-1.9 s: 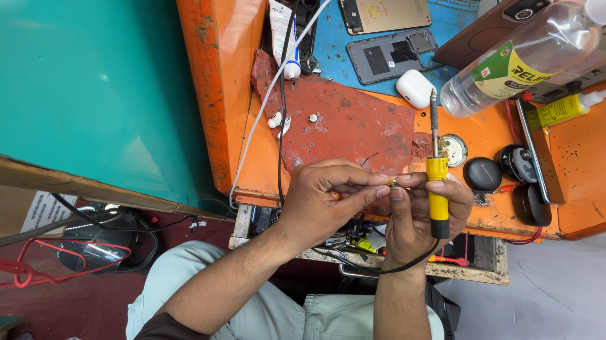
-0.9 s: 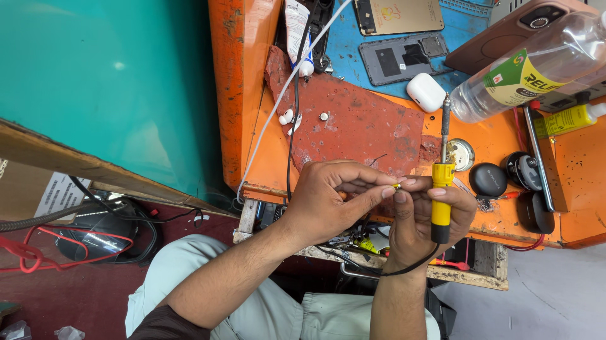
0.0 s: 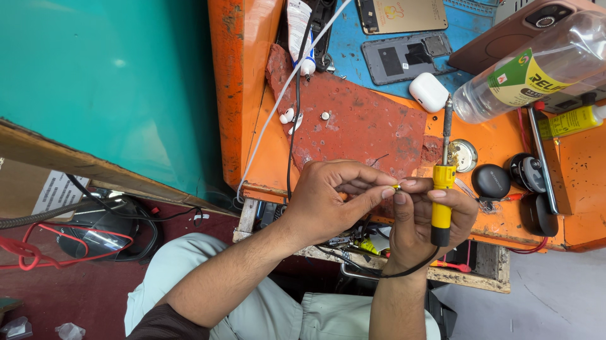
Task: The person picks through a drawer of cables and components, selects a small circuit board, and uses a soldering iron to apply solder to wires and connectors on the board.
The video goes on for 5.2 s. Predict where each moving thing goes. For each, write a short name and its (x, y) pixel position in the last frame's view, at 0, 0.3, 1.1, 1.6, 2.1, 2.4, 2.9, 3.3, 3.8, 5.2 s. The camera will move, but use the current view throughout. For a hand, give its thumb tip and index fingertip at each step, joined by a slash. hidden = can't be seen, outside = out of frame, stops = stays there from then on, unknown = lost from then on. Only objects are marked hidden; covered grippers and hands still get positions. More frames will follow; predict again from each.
yellow-handled soldering iron: (444, 174) (461, 216) (415, 246) (412, 243) (418, 240) (412, 239) (415, 240) (433, 245) (454, 242) (436, 216)
tiny yellow circuit board: (397, 187) (393, 183) (392, 183) (389, 182) (388, 181) (388, 181) (388, 181) (390, 183) (406, 236) (401, 214)
left hand: (387, 193)/(390, 184) (383, 188)/(387, 180) (382, 190)/(386, 182) (381, 189)/(383, 183) (381, 188)/(383, 182) (380, 188)/(381, 181) (379, 188)/(381, 182) (380, 189)/(381, 183) (394, 237)/(395, 229) (379, 171)/(372, 168)
right hand: (402, 195)/(436, 197) (430, 240)/(453, 231) (419, 271)/(428, 253) (415, 267)/(420, 249) (425, 261)/(431, 240) (414, 262)/(419, 242) (423, 264)/(431, 243) (435, 270)/(452, 250) (432, 255)/(443, 232) (393, 214)/(417, 223)

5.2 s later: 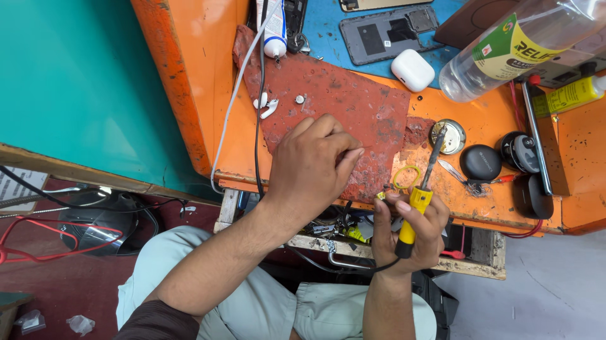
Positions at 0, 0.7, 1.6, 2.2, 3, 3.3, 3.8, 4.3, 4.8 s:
yellow-handled soldering iron: (421, 196) (442, 229) (421, 226) (430, 207) (422, 218) (420, 230) (450, 230) (430, 227) (416, 250)
short thin red wire: hidden hidden (382, 218) (377, 205) (383, 215) (385, 217) (389, 220) (383, 218) (371, 211)
left hand: (360, 153)/(353, 150) (375, 221)/(366, 210) (374, 230)/(369, 217) (368, 213)/(363, 203) (370, 223)/(370, 210) (384, 237)/(383, 224) (373, 231)/(374, 218) (371, 229)/(370, 218) (347, 212)/(331, 210)
right hand: (379, 198)/(402, 205) (386, 226)/(422, 240) (381, 221)/(406, 236) (377, 212)/(412, 219) (382, 219)/(407, 234) (375, 231)/(404, 240) (392, 227)/(433, 245) (387, 226)/(414, 239) (410, 278)/(422, 259)

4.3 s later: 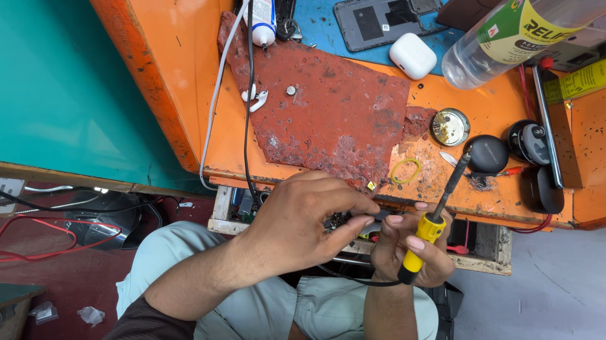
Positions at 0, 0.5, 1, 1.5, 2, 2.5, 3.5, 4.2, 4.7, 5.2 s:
yellow-handled soldering iron: (433, 223) (417, 247) (381, 253) (381, 251) (382, 252) (383, 253) (454, 178) (410, 259) (390, 256) (385, 258)
short thin red wire: (379, 216) (368, 208) (357, 201) (348, 194) (348, 193) (348, 194) hidden hidden (350, 196) (350, 196)
left hand: (368, 225)/(368, 214) (344, 207)/(328, 205) (340, 206)/(323, 207) (341, 206)/(329, 201) (342, 201)/(334, 195) (340, 203)/(332, 195) (346, 203)/(334, 197) (344, 203)/(331, 200) stops
right hand: (387, 221)/(415, 236) (410, 276)/(424, 257) (386, 270)/(389, 253) (386, 273)/(385, 253) (387, 272)/(387, 254) (387, 271)/(390, 255) (459, 194)/(468, 179) (437, 288)/(434, 261) (406, 284)/(404, 260) (394, 286)/(392, 261)

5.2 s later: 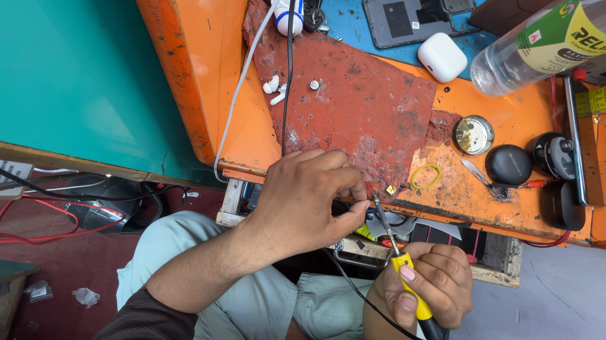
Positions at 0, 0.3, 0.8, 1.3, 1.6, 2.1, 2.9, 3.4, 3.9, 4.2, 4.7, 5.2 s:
yellow-handled soldering iron: (402, 263) (408, 263) (403, 263) (477, 232) (433, 187) (449, 222) (441, 225) (440, 228) (441, 232) (447, 229) (445, 227) (428, 251)
tiny yellow circuit board: (390, 190) (390, 190) (390, 190) (390, 190) (390, 190) (400, 213) (395, 217) (396, 216) (397, 220) (398, 216) (396, 212) (381, 177)
short thin red wire: (371, 198) (373, 200) (371, 199) (375, 197) (377, 195) (393, 206) (374, 222) (375, 221) (372, 225) (371, 221) (370, 217) (351, 179)
left hand: (364, 207)/(350, 201) (363, 207)/(350, 201) (364, 207)/(349, 201) (365, 206)/(353, 200) (370, 204)/(365, 193) (384, 223)/(380, 212) (385, 229)/(380, 220) (388, 227)/(383, 215) (389, 228)/(393, 217) (389, 224)/(391, 215) (386, 220)/(385, 211) (370, 188)/(373, 178)
right hand: (411, 293)/(409, 267) (420, 295)/(417, 269) (418, 292)/(413, 266) (447, 268)/(463, 247) (382, 193)/(417, 199) (405, 221)/(446, 233) (403, 230)/(438, 237) (404, 225)/(435, 238) (407, 229)/(431, 241) (407, 227)/(437, 240) (415, 230)/(445, 227) (408, 282)/(444, 268)

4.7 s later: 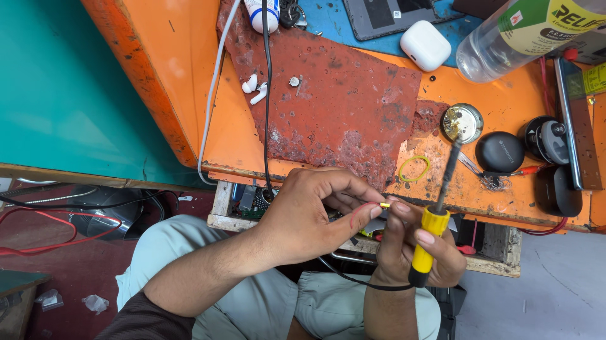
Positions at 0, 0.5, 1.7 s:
yellow-handled soldering iron: (436, 218) (417, 243) (413, 266)
tiny yellow circuit board: (384, 205) (367, 171) (374, 178)
short thin red wire: (358, 212) (335, 175) (345, 181)
left hand: (373, 214)/(373, 205) (354, 182)/(359, 172) (362, 188)/(367, 178)
right hand: (406, 222)/(436, 218) (398, 276)/(433, 260) (423, 292)/(435, 266)

